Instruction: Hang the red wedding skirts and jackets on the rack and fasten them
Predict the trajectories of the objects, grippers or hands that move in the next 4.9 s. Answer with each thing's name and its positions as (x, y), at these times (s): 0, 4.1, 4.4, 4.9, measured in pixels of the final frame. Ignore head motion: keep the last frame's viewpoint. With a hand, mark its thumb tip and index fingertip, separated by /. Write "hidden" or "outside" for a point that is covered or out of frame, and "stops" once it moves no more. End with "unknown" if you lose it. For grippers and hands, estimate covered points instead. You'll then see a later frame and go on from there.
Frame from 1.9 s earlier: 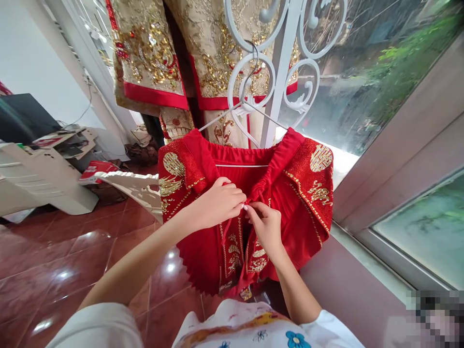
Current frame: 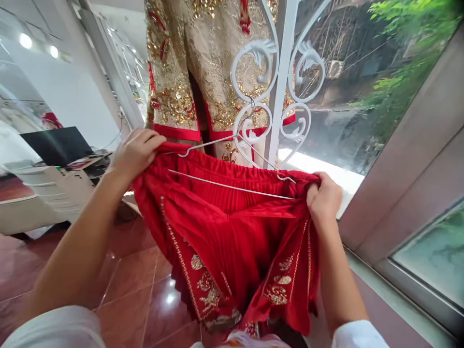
red embroidered jacket: hidden (253, 265) (249, 271) (267, 260)
left hand: (162, 147)/(168, 146) (251, 269)/(244, 263) (214, 266)/(215, 257) (224, 253)/(225, 253)
right hand: (312, 186)/(307, 177) (281, 305)/(281, 306) (261, 271)/(281, 263) (303, 246)/(297, 241)

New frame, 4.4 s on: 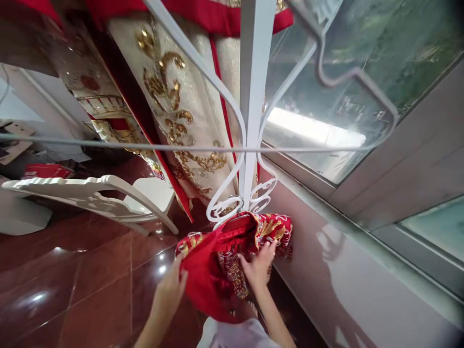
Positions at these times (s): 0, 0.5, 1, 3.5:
red embroidered jacket: (232, 259) (254, 247) (252, 265) hidden
red pleated skirt with silver and gold panels: (233, 256) (233, 256) (233, 256) (228, 313)
left hand: (182, 268)/(183, 255) (196, 247)/(197, 245) (192, 248)/(196, 237) (175, 274)/(173, 254)
right hand: (247, 252)/(269, 239) (298, 223)/(290, 217) (286, 237)/(284, 236) (321, 322)/(320, 298)

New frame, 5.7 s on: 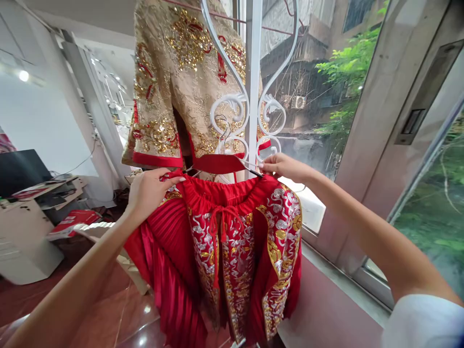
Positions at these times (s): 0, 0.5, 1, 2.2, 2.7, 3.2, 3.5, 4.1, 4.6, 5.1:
white wire hanger: (254, 162) (285, 164) (315, 166) (318, 175) stops
red pleated skirt with silver and gold panels: hidden (227, 251) (221, 253) (223, 250) (221, 256) (223, 253) (225, 250) (224, 245) (224, 243) (220, 244)

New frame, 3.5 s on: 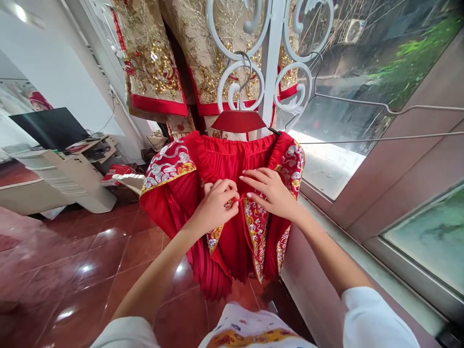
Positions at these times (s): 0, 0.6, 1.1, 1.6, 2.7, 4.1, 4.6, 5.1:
red pleated skirt with silver and gold panels: (228, 203) (230, 199) (229, 198) (226, 198) (238, 221) (237, 236) (238, 209) (250, 215)
left hand: (235, 201)/(235, 202) (246, 264)/(241, 262) (231, 194)/(232, 197) (202, 217)/(203, 220) (144, 153)/(149, 158) unknown
right hand: (251, 195)/(242, 184) (246, 206)/(240, 206) (236, 196)/(233, 199) (253, 255)/(256, 266) (309, 174)/(296, 172) (321, 134)/(306, 148) unknown

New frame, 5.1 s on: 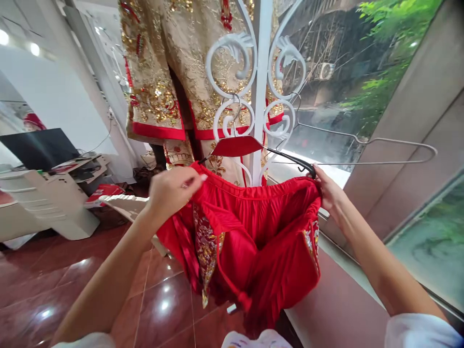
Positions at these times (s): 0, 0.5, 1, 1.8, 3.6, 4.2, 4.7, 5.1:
red pleated skirt with silver and gold panels: (246, 237) (243, 247) (240, 231) (214, 230) (225, 236) (223, 230) (231, 218) (234, 216)
left hand: (206, 180)/(199, 188) (207, 172)/(201, 175) (201, 171)/(193, 169) (192, 173)/(185, 165) (174, 156)/(171, 168) (204, 241)/(199, 235) (224, 245)/(230, 246) (216, 265)/(219, 264)
right hand: (311, 160)/(310, 174) (328, 167)/(318, 172) (335, 152)/(333, 157) (263, 182)/(261, 170) (272, 163)/(278, 172) (259, 208)/(262, 209) (249, 222)/(248, 228) (259, 242)/(265, 255)

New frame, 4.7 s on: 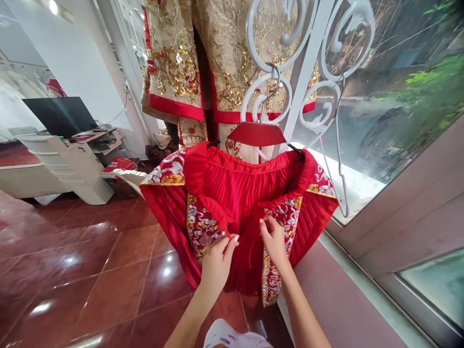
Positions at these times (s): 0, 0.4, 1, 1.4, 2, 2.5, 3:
red pleated skirt with silver and gold panels: (243, 213) (244, 209) (241, 207) (242, 207) (239, 199) (237, 209) (237, 203)
left hand: (233, 240)/(239, 241) (221, 256)/(224, 255) (241, 268)/(243, 268) (236, 255)/(238, 250) (238, 261)/(243, 262) (236, 263)/(236, 256) (241, 263)/(245, 263)
right hand: (261, 219)/(260, 226) (268, 240)/(272, 254) (243, 242)/(240, 244) (241, 248)/(242, 259) (241, 255)/(241, 263) (242, 262)/(241, 271) (244, 262)/(246, 273)

